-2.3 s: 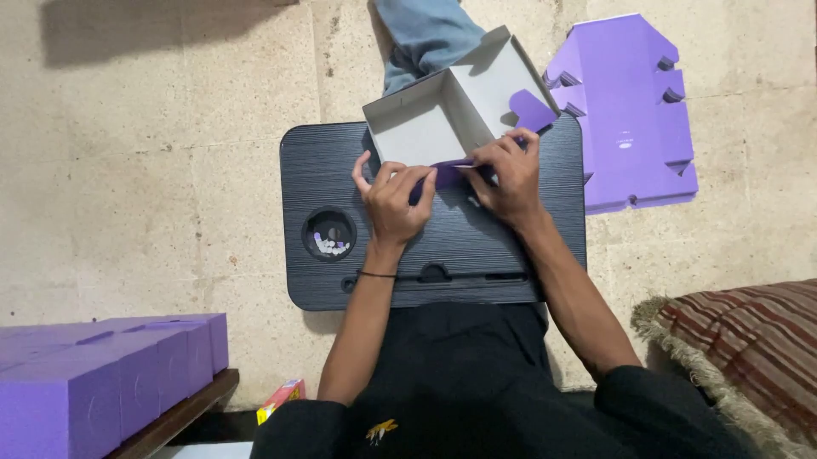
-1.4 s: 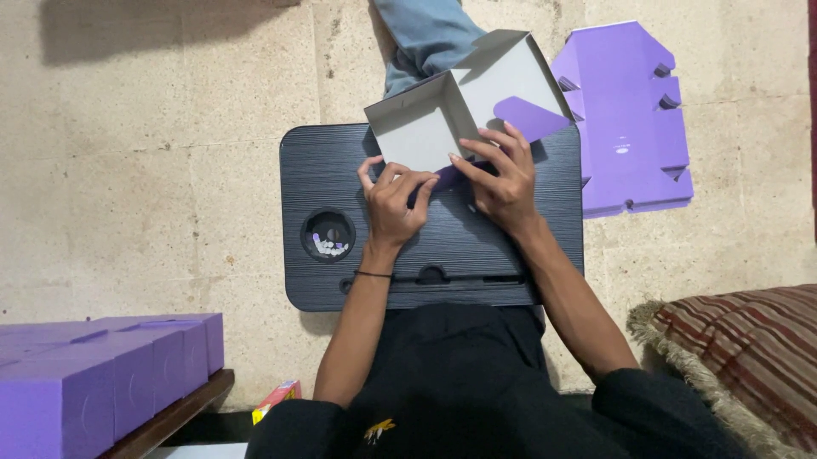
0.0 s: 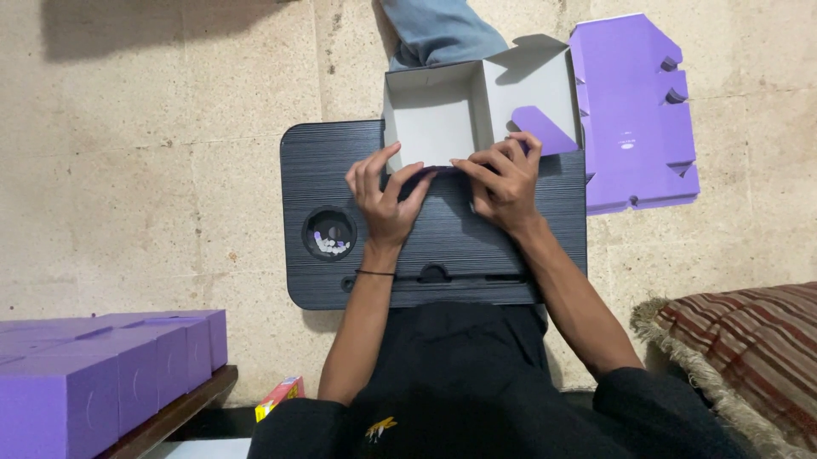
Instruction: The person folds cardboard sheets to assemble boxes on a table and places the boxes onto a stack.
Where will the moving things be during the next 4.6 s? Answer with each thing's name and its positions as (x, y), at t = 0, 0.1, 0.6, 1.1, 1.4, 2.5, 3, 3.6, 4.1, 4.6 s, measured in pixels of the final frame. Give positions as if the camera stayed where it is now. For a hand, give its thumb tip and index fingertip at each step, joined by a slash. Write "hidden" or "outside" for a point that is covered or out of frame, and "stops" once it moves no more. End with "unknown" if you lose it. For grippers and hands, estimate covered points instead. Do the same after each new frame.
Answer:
purple cardboard box with hinged lid: (472, 112) (472, 112) (479, 106) (447, 121) (441, 130) stops
left hand: (431, 173)/(421, 167) (429, 171)/(429, 166) (429, 186)/(417, 153) (361, 162)/(375, 150) (388, 156)/(385, 158) stops
right hand: (473, 165)/(451, 164) (474, 166)/(453, 164) (482, 165)/(459, 167) (495, 156)/(478, 157) (500, 151)/(481, 149) stops

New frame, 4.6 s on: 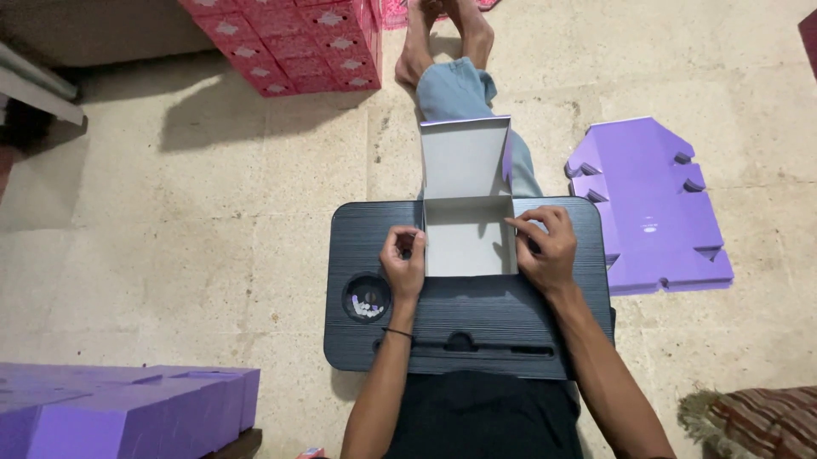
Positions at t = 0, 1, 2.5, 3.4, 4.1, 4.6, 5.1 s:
purple cardboard box with hinged lid: (468, 208) (466, 206) (466, 206) (472, 224) (481, 234) stops
left hand: (422, 230)/(420, 231) (422, 232)/(418, 232) (424, 230)/(421, 230) (437, 172)/(427, 147) (434, 227)/(436, 199) (439, 234)/(435, 205) (440, 231)/(435, 203)
right hand: (524, 224)/(507, 222) (525, 221)/(508, 219) (526, 217)/(510, 215) (515, 176)/(514, 167) (540, 221)/(537, 188) (539, 232)/(537, 200) (536, 236)/(537, 198)

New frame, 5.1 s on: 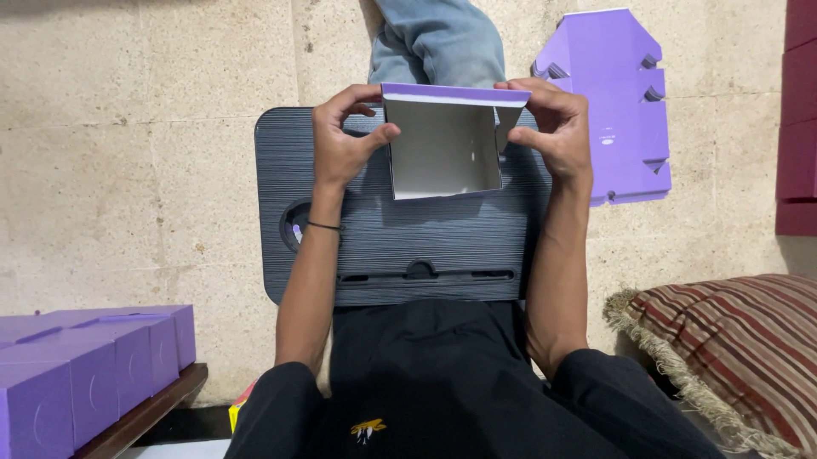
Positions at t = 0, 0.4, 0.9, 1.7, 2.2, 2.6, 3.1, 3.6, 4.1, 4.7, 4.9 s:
left hand: (399, 128)/(389, 92) (401, 125)/(390, 92) (403, 137)/(395, 100) (403, 138)/(393, 93) (399, 136)/(388, 96) (400, 138)/(388, 99) (402, 138)/(391, 106) (404, 145)/(397, 108) (407, 156)/(398, 110) (391, 178)/(392, 142) (379, 188)/(391, 148)
right hand: (506, 135)/(510, 88) (506, 136)/(510, 90) (505, 138)/(510, 93) (500, 141)/(508, 90) (500, 143)/(511, 91) (502, 144)/(511, 94) (506, 143)/(511, 95) (505, 143)/(510, 96) (500, 146)/(505, 100) (496, 170)/(499, 134) (513, 160)/(499, 139)

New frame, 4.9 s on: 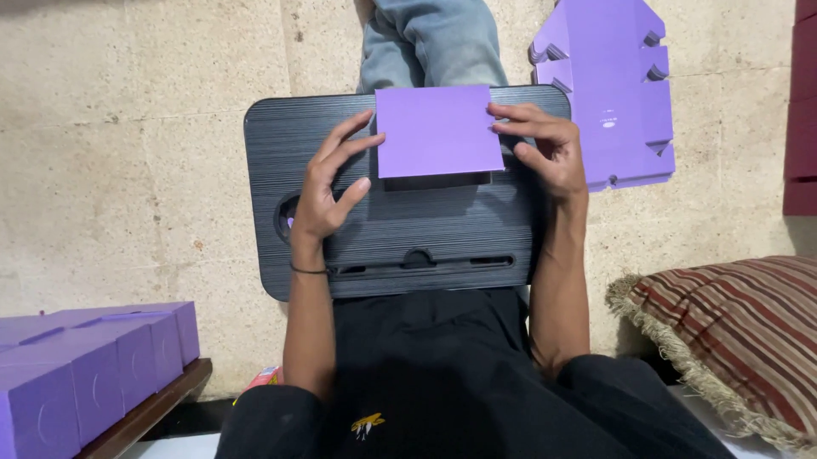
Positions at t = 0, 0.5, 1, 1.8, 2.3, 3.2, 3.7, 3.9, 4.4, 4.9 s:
purple cardboard box with hinged lid: (438, 135) (435, 136) (434, 135) (434, 203) (438, 196) (435, 190) (435, 189) (436, 185) (393, 154) (385, 151)
left hand: (373, 180)/(384, 138) (389, 179)/(384, 145) (391, 177)/(385, 145) (413, 187)/(381, 186) (426, 146)/(424, 148) (413, 139)/(413, 139) (414, 139)/(413, 139) (411, 132)/(409, 132) (461, 180)/(400, 98) (462, 199)/(400, 112)
right hand: (511, 147)/(497, 125) (484, 158)/(489, 135) (478, 158)/(485, 134) (467, 160)/(475, 148) (463, 142)/(470, 146) (494, 137)/(486, 144) (485, 146)/(489, 149) (500, 139)/(481, 140) (522, 136)/(501, 150) (517, 135)/(492, 146)

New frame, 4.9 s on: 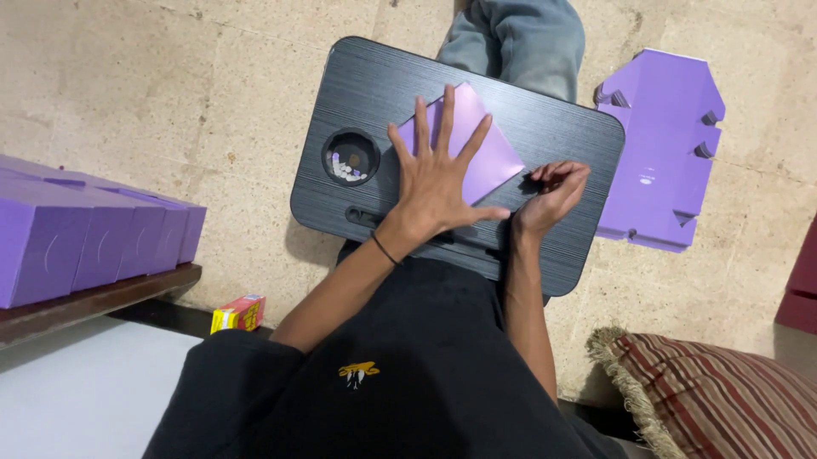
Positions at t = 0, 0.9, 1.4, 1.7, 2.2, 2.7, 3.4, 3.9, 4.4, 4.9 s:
purple cardboard box with hinged lid: (460, 145) outside outside outside outside hidden hidden hidden hidden hidden
flat purple and white cardboard sheet: (657, 149) (657, 149) (657, 149) (657, 149) (657, 149) (657, 149) (657, 149) (657, 149) (657, 149) (660, 192)
left hand: (513, 215)/(490, 114) outside outside outside outside/(2, 271) unknown
right hand: (586, 173)/(557, 176) (575, 175)/(555, 177) (572, 179)/(549, 185) (573, 179)/(550, 186) (570, 178)/(549, 183) (540, 194)/(543, 196) (534, 262)/(575, 261) (549, 272)/(579, 274) (560, 245)/(579, 236) (560, 250)/(557, 251)

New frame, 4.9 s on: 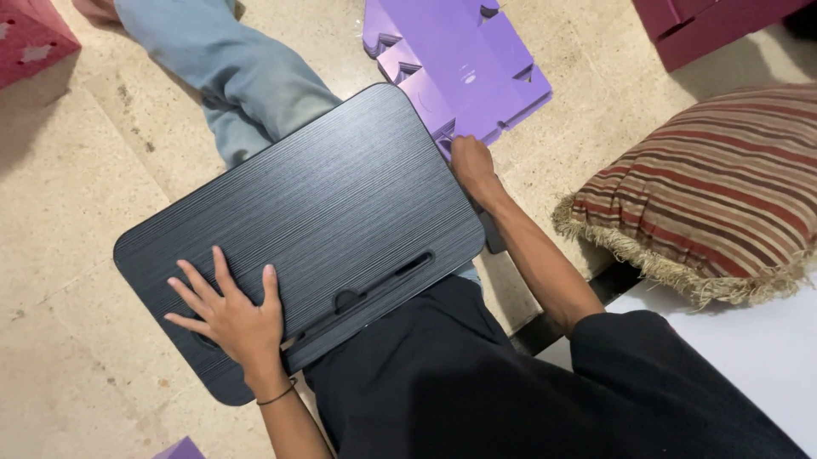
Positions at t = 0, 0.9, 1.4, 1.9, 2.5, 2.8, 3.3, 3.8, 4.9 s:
flat purple and white cardboard sheet: (454, 54) (420, 10) (520, 17) (306, 215) (247, 242) (136, 290) (130, 296) (94, 284) (141, 277)
left hand: (271, 266)/(218, 248) (275, 273)/(220, 254) (287, 283)/(261, 258) (291, 286)/(272, 252) (241, 306)/(224, 292) (149, 358)/(85, 359) (344, 208)/(317, 170) (355, 231)/(328, 191) (340, 186)/(328, 151)
right hand: (457, 156)/(457, 158) (485, 50)/(477, 45) (639, 70)/(627, 61) (336, 306)/(340, 291) (309, 370)/(319, 365) (321, 309)/(316, 301) (358, 176)/(371, 131) (343, 184)/(369, 104) (369, 195)/(346, 170)

